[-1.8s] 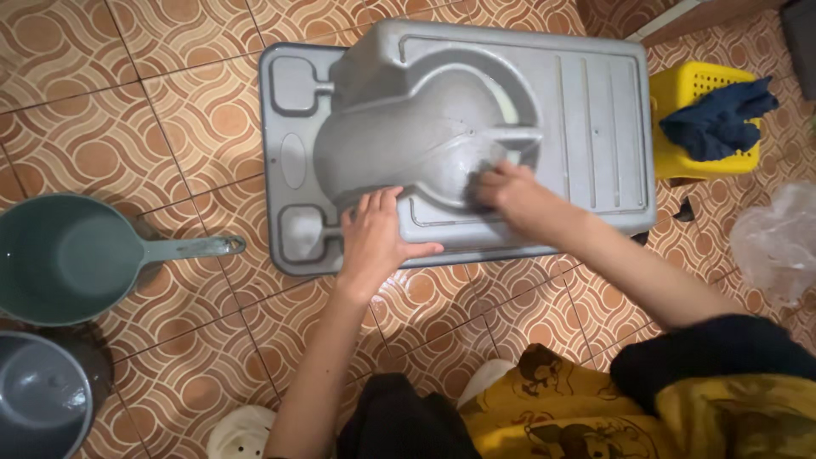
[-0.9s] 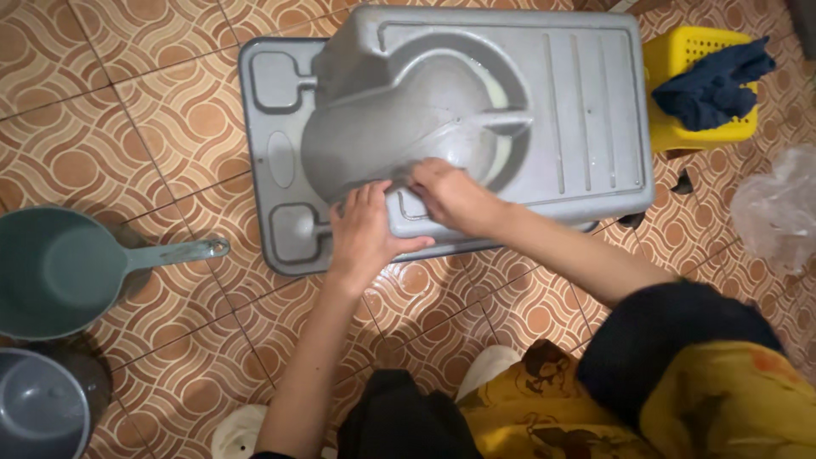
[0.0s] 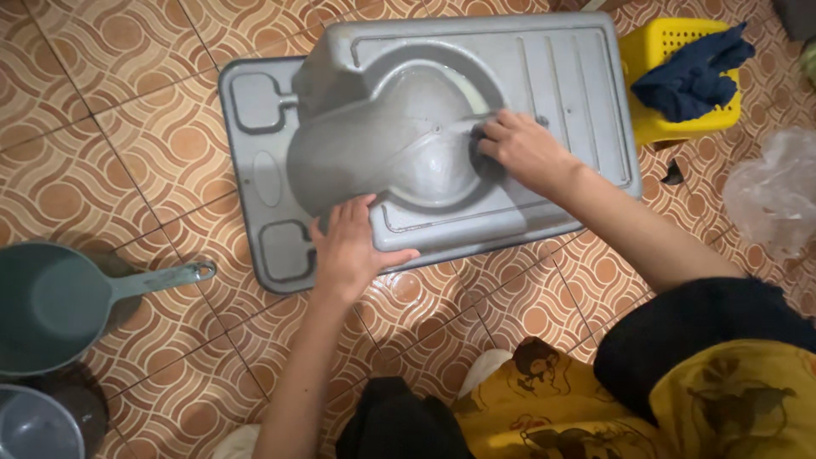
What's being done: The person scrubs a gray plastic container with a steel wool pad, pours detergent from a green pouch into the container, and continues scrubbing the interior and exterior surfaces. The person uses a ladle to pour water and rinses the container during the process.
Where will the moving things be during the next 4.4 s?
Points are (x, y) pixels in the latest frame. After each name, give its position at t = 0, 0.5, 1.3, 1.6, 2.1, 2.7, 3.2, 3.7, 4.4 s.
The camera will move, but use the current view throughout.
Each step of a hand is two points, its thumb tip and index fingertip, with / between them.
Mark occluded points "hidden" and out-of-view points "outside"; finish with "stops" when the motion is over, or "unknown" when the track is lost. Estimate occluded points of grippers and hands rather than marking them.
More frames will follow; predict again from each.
steel wool pad: (479, 140) (477, 162) (471, 141) (464, 142) (441, 139) (402, 196) (401, 216) (410, 232) (424, 153)
right hand: (507, 157)/(491, 148) (490, 188)/(484, 182) (470, 161)/(467, 153) (460, 170)/(455, 160) (447, 159)/(437, 146) (415, 205)/(411, 202) (426, 234)/(411, 223) (420, 245)/(415, 236) (447, 159)/(432, 155)

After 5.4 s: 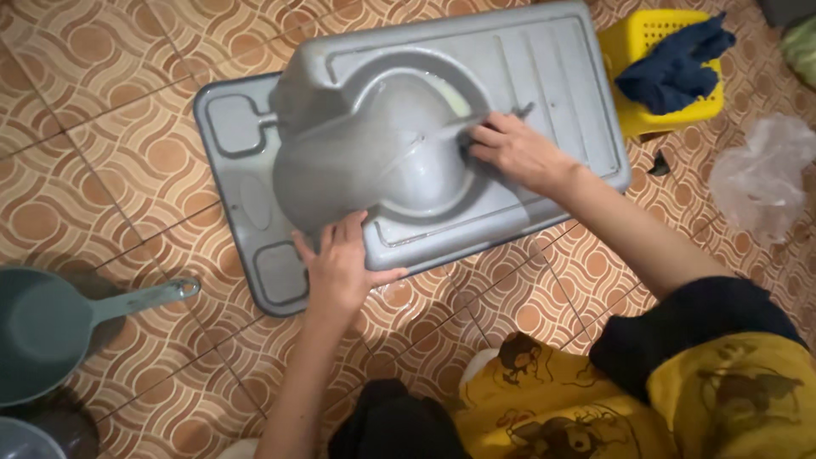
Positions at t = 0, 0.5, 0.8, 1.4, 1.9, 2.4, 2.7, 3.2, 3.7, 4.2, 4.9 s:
gray plastic container: (413, 153) (414, 155) (415, 154) (417, 161) (429, 153) (405, 148) (405, 139) (403, 142) (402, 136) (405, 126) (411, 126)
steel wool pad: (469, 140) (466, 150) (474, 173) (514, 150) (526, 121) (450, 30) (508, 144) (382, 43) (467, 31) outside outside
left hand: (404, 280)/(359, 215) (405, 276)/(360, 213) (405, 278)/(360, 214) (359, 141)/(314, 96) (347, 101)/(319, 44) (339, 102)/(338, 41) (347, 96)/(343, 28) (347, 101)/(338, 30) (347, 99)/(340, 30) (345, 87)/(336, 20) (345, 88)/(336, 22)
right hand: (495, 159)/(472, 149) (491, 148)/(491, 136) (489, 179)/(484, 173) (524, 169)/(517, 153) (519, 131)/(523, 118) (442, 47)/(450, 38) (499, 150)/(504, 147) (398, 54)/(394, 32) (473, 46)/(471, 31) (497, 16)/(489, 4) outside

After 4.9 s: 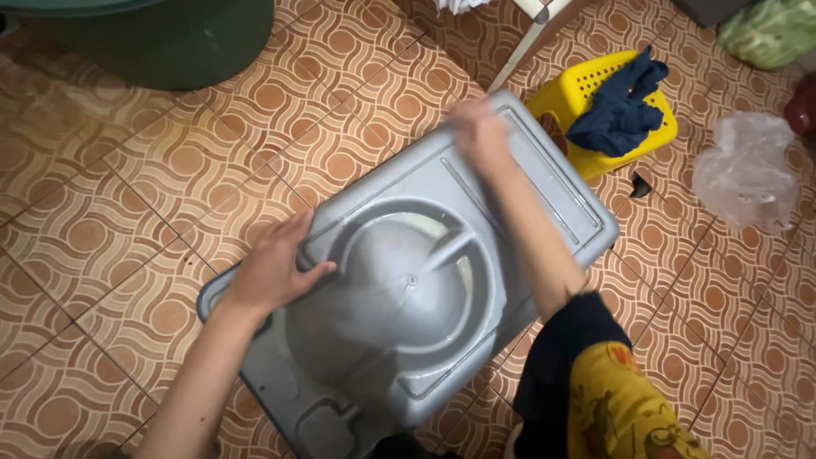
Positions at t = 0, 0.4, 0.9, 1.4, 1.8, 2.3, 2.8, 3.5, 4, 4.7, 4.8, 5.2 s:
gray plastic container: (405, 280) (404, 287) (398, 295) (400, 300) (404, 298) (407, 298) (409, 298) (412, 297) (408, 298) (414, 292) stops
steel wool pad: (458, 120) (490, 114) (401, 171) (403, 171) (333, 202) (362, 193) (458, 160) (459, 227) (448, 232) (390, 225) (370, 242) (375, 233)
left hand: (333, 268)/(307, 210) (333, 269)/(310, 212) (338, 277)/(308, 217) (335, 283)/(308, 220) (337, 284)/(307, 223) (336, 285)/(309, 227) (335, 285)/(307, 224) (365, 279)/(335, 206) (364, 275)/(333, 209) (365, 274)/(332, 208) (364, 275)/(332, 208) (361, 282)/(332, 206)
right hand: (454, 130)/(444, 122) (469, 117)/(472, 109) (377, 179)/(378, 172) (378, 173)/(386, 166) (310, 211)/(322, 207) (341, 206)/(340, 193) (450, 160)/(456, 139) (463, 243)/(458, 235) (449, 236)/(450, 226) (395, 231)/(392, 226) (389, 244)/(379, 238) (389, 247)/(384, 242)

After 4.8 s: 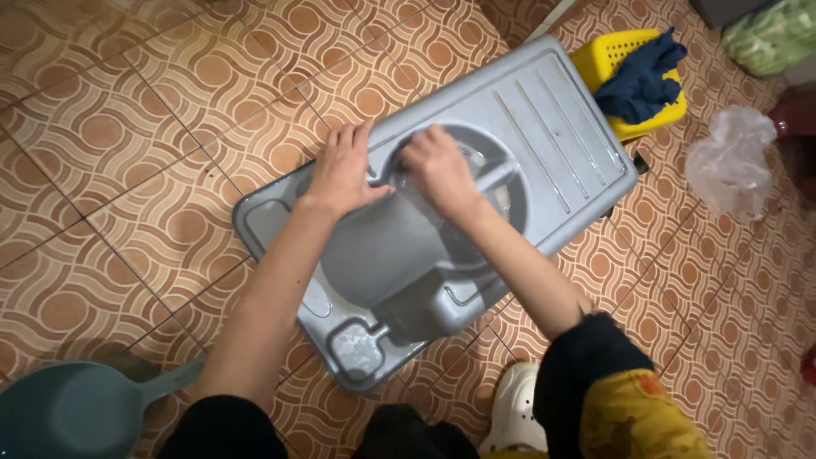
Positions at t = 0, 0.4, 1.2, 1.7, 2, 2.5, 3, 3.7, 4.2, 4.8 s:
steel wool pad: (403, 158) (408, 150) (468, 163) (440, 157) (425, 197) (455, 203) (468, 185) (457, 214) (418, 242) (382, 219)
right hand: (420, 163)/(413, 155) (420, 167)/(417, 160) (464, 170)/(464, 162) (436, 173)/(438, 168) (432, 214)/(427, 204) (461, 228)/(453, 220) (453, 209)/(456, 206) (457, 239)/(459, 236) (442, 251)/(427, 250) (401, 235)/(384, 220)

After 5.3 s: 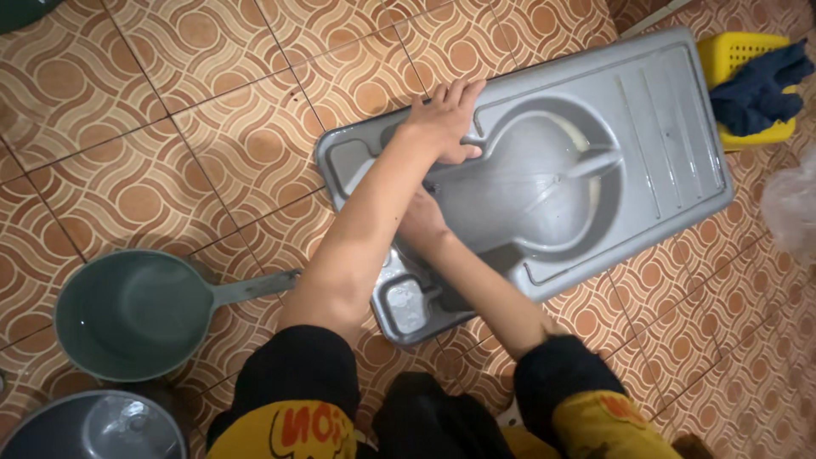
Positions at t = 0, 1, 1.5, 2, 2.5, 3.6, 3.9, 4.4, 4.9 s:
gray plastic container: (520, 184) (521, 182) (522, 183) (529, 184) (516, 163) (458, 116) stops
steel wool pad: (496, 179) (527, 183) (460, 187) (465, 194) (527, 101) (502, 76) (416, 201) (474, 104) (493, 74)
left hand: (475, 158)/(478, 79) (475, 156)/(478, 80) (476, 152)/(479, 75) (480, 155)/(483, 80) (451, 145)/(439, 68) (388, 144)/(388, 58) (386, 138)/(388, 57) (387, 135)/(389, 57) (389, 133)/(393, 61)
right hand: (396, 209)/(383, 188) (553, 225)/(519, 198) (466, 218)/(448, 192) (473, 224)/(463, 193) (521, 118)/(525, 93) (483, 98)/(527, 68) (411, 212)/(440, 185) (466, 142)/(488, 98) (476, 113)/(503, 77)

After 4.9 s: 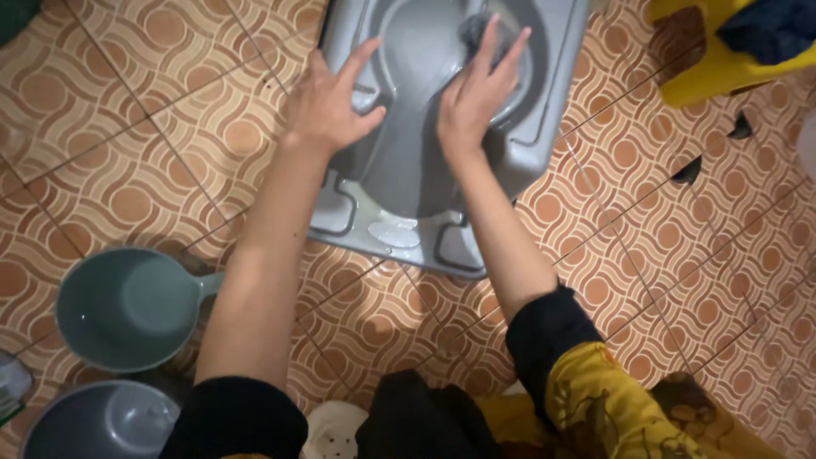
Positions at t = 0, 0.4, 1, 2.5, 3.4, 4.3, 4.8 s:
gray plastic container: (444, 89) (441, 106) (431, 114) (422, 115) (414, 105) (419, 121) (423, 122)
steel wool pad: (481, 34) (418, 196) (383, 180) hidden (371, 223) (448, 213) (380, 249)
left hand: (379, 116)/(372, 38) (375, 117)/(366, 42) (371, 120)/(360, 46) (369, 116)/(354, 45) (364, 119)/(351, 49) (366, 121)/(351, 53) (369, 119)/(353, 56)
right hand: (469, 81)/(491, 36) (406, 225)/(423, 196) (346, 202)/(334, 187) (335, 198)/(334, 185) (387, 242)/(371, 218) (460, 236)/(450, 221) (381, 258)/(375, 243)

